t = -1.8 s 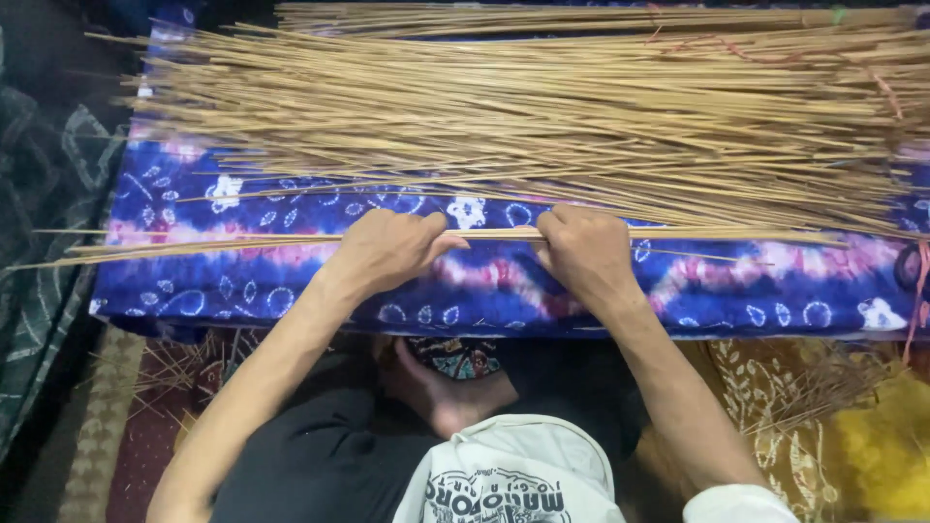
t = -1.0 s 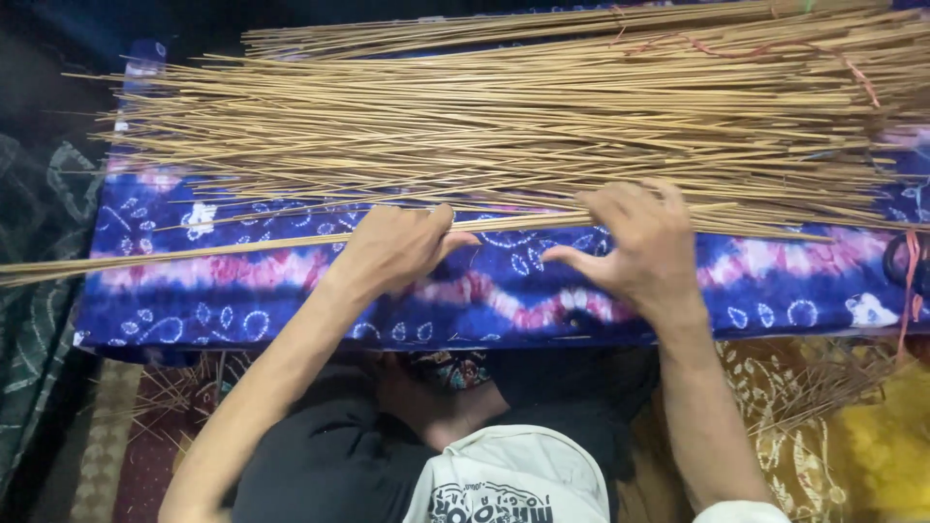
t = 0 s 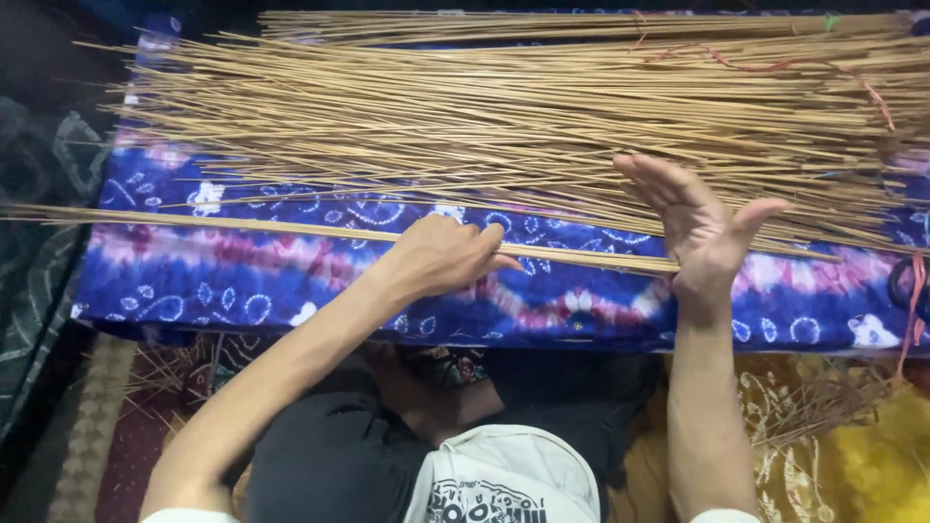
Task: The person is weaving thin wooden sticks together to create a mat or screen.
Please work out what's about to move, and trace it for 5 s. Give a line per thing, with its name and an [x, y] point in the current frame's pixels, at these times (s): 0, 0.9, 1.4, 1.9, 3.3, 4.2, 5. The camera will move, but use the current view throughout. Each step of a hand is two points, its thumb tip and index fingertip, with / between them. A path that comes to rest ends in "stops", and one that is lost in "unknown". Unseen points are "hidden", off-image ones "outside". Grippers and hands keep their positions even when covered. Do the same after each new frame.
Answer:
small bundle of thin wooden sticks: [341, 234] [368, 267] [368, 266] [375, 264] [396, 269] [369, 263] [369, 263]
left hand: [517, 263]/[475, 247] [467, 269]/[455, 258] [454, 257]/[453, 257] [444, 260]/[444, 253] [448, 255]/[445, 246] [496, 169]/[497, 164] [493, 195]/[502, 192]
right hand: [777, 220]/[638, 165] [501, 265]/[499, 254] [514, 261]/[496, 247] [523, 262]/[504, 247] [523, 269]/[509, 251] [572, 195]/[571, 179] [541, 205]/[529, 191]

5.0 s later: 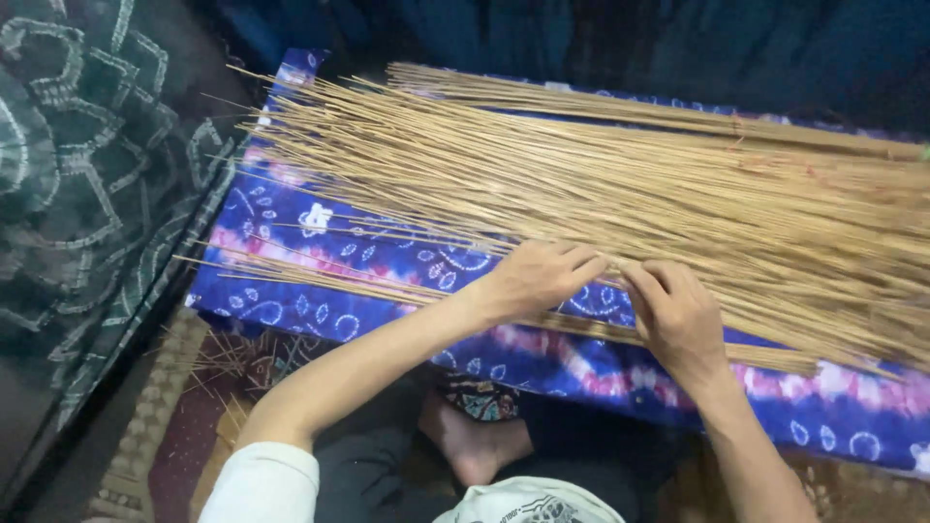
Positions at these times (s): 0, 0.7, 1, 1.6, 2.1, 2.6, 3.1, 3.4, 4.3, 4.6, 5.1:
single thin wooden stick: [494, 244] [387, 279] [395, 280] [399, 268] [385, 266] [343, 254] [380, 249] [369, 245] [407, 263] [398, 272] [382, 274]
left hand: [587, 264]/[597, 263] [562, 297]/[570, 291] [580, 304]/[584, 298] [574, 302]/[575, 302] [572, 292]/[568, 292] [567, 295]/[563, 292] [556, 289]/[549, 284] [560, 292]/[559, 292] [554, 293]/[553, 292] [564, 298]/[558, 299] [566, 302]/[558, 306]
right hand: [630, 281]/[622, 266] [605, 305]/[589, 295] [610, 305]/[598, 301] [625, 312]/[614, 304] [621, 304]/[610, 295] [624, 308]/[612, 300] [628, 309]/[627, 293] [612, 312]/[599, 301] [614, 309]/[604, 302] [605, 308]/[595, 302] [601, 313]/[592, 305]

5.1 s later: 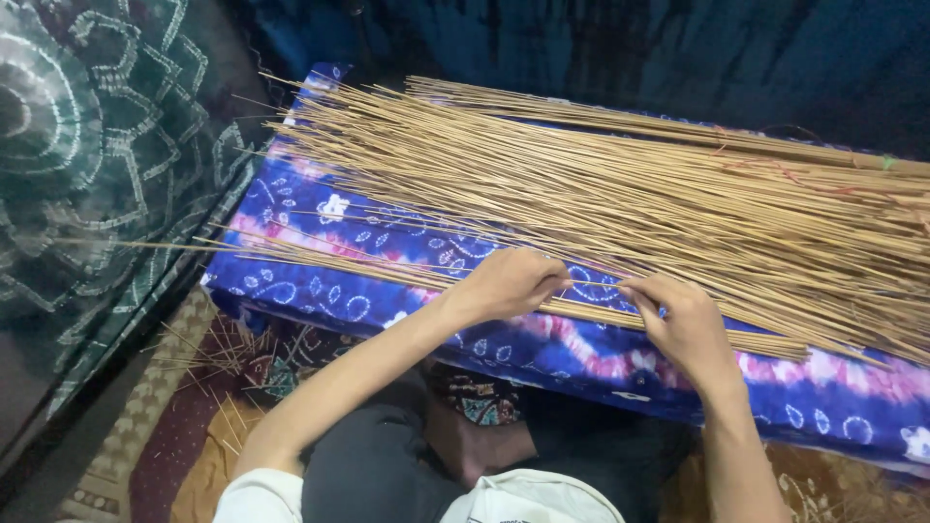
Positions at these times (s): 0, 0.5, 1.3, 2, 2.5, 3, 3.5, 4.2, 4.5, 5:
single thin wooden stick: [400, 263] [367, 287] [363, 269] [386, 265] [405, 256] [420, 262] [455, 254] [493, 269] [491, 274] [499, 276]
left hand: [569, 294]/[561, 297] [575, 301]/[569, 302] [575, 291]/[567, 294] [568, 296]/[561, 296] [547, 276]/[546, 276] [558, 290]/[561, 286] [546, 272]/[549, 270] [543, 285]/[549, 282] stops
right hand: [602, 303]/[593, 295] [605, 308]/[596, 300] [654, 289]/[643, 288] [605, 305]/[599, 296] [634, 295]/[624, 284] [602, 302]/[593, 291] [609, 292]/[598, 280] [593, 300]/[580, 292] [591, 306]/[576, 298] [595, 301]/[582, 292]

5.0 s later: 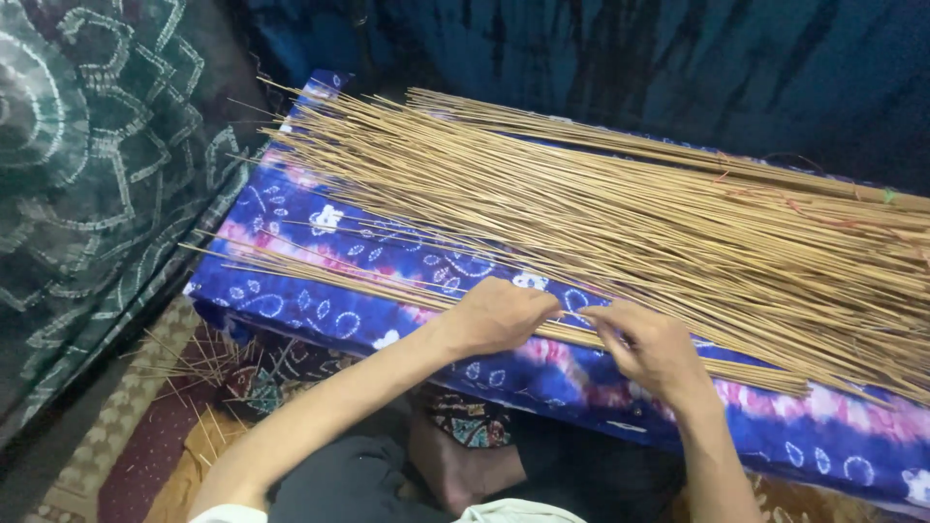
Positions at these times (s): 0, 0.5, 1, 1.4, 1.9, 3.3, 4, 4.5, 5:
single thin wooden stick: [501, 296] [512, 294] [512, 296] [511, 300] [531, 269] [550, 276] [552, 279] [509, 265] [432, 267]
left hand: [549, 312]/[550, 309] [541, 302]/[542, 301] [540, 312]/[545, 309] [534, 312]/[539, 309] [512, 280]/[524, 281] [538, 268]/[545, 262] [558, 280]/[565, 274] [543, 276]/[558, 268] [559, 295]/[574, 295]
right hand: [599, 326]/[586, 317] [623, 325]/[609, 316] [604, 327]/[589, 319] [601, 325]/[589, 318] [618, 292]/[601, 280] [591, 297]/[576, 285] [582, 299]/[569, 291] [621, 304]/[615, 283] [611, 313]/[602, 294]

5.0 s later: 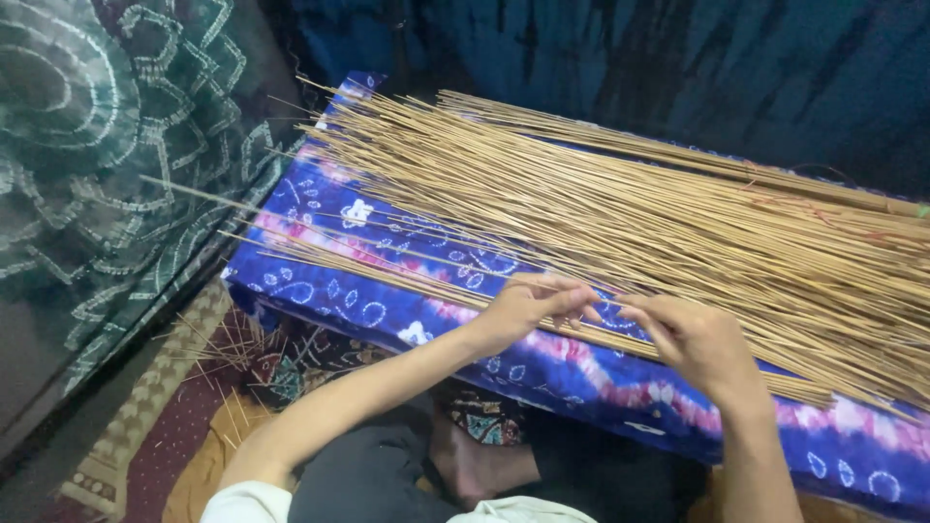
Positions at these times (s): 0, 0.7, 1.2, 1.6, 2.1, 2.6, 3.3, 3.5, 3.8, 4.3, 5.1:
single thin wooden stick: [458, 266] [428, 259] [379, 239] [372, 238] [368, 229] [412, 250] [403, 235] [408, 243] [411, 244] [423, 252] [425, 256]
left hand: [583, 299]/[597, 300] [590, 298]/[607, 300] [592, 293]/[607, 293] [602, 302]/[619, 301] [605, 306]/[619, 309] [601, 300]/[617, 303] [605, 295]/[623, 300] [603, 294]/[619, 300] [609, 296]/[629, 293] [595, 305]/[612, 298] [579, 308]/[590, 298]
right hand: [634, 320]/[626, 301] [650, 319]/[647, 305] [665, 321]/[661, 304] [651, 324]/[645, 308] [641, 326]/[634, 318] [723, 302]/[712, 343] [643, 308]/[633, 338] [691, 298]/[671, 354] [649, 306]/[641, 344] [670, 301]/[657, 356] [644, 324]/[637, 306]

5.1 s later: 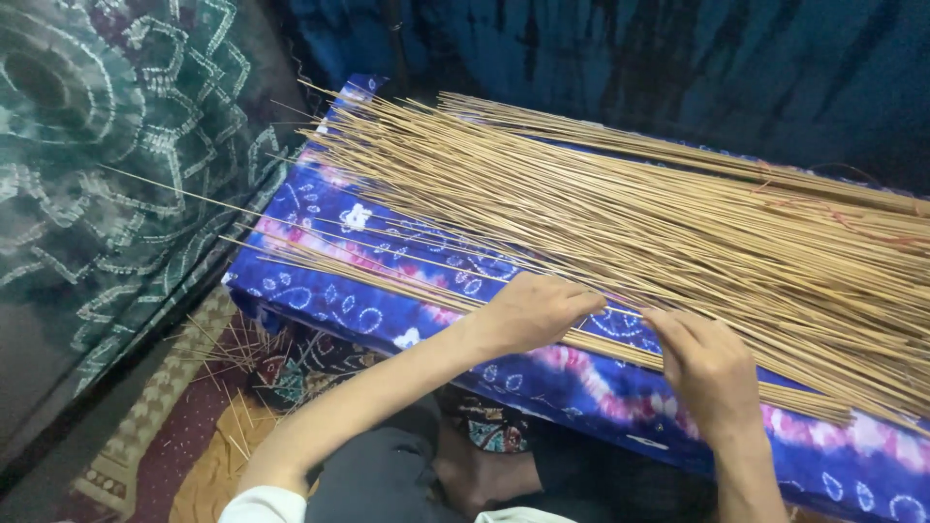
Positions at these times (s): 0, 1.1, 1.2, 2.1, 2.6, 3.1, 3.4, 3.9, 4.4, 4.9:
single thin wooden stick: [429, 260] [493, 276] [494, 285] [535, 293] [549, 297] [570, 297] [563, 296] [566, 300] [564, 305] [560, 289]
left hand: [586, 312]/[597, 302] [573, 305]/[587, 293] [583, 315]/[591, 304] [570, 309]/[580, 310] [572, 310]/[581, 309] [571, 300]/[574, 301] [568, 300]/[570, 300] [570, 305]/[575, 306] [563, 313]/[576, 311] [557, 306]/[568, 303]
right hand: [654, 329]/[646, 310] [668, 325]/[665, 306] [639, 330]/[633, 313] [621, 325]/[611, 317] [618, 327]/[606, 320] [621, 324]/[610, 319] [623, 321]/[612, 319] [621, 325]/[611, 323] [620, 330]/[605, 323] [632, 324]/[615, 312]

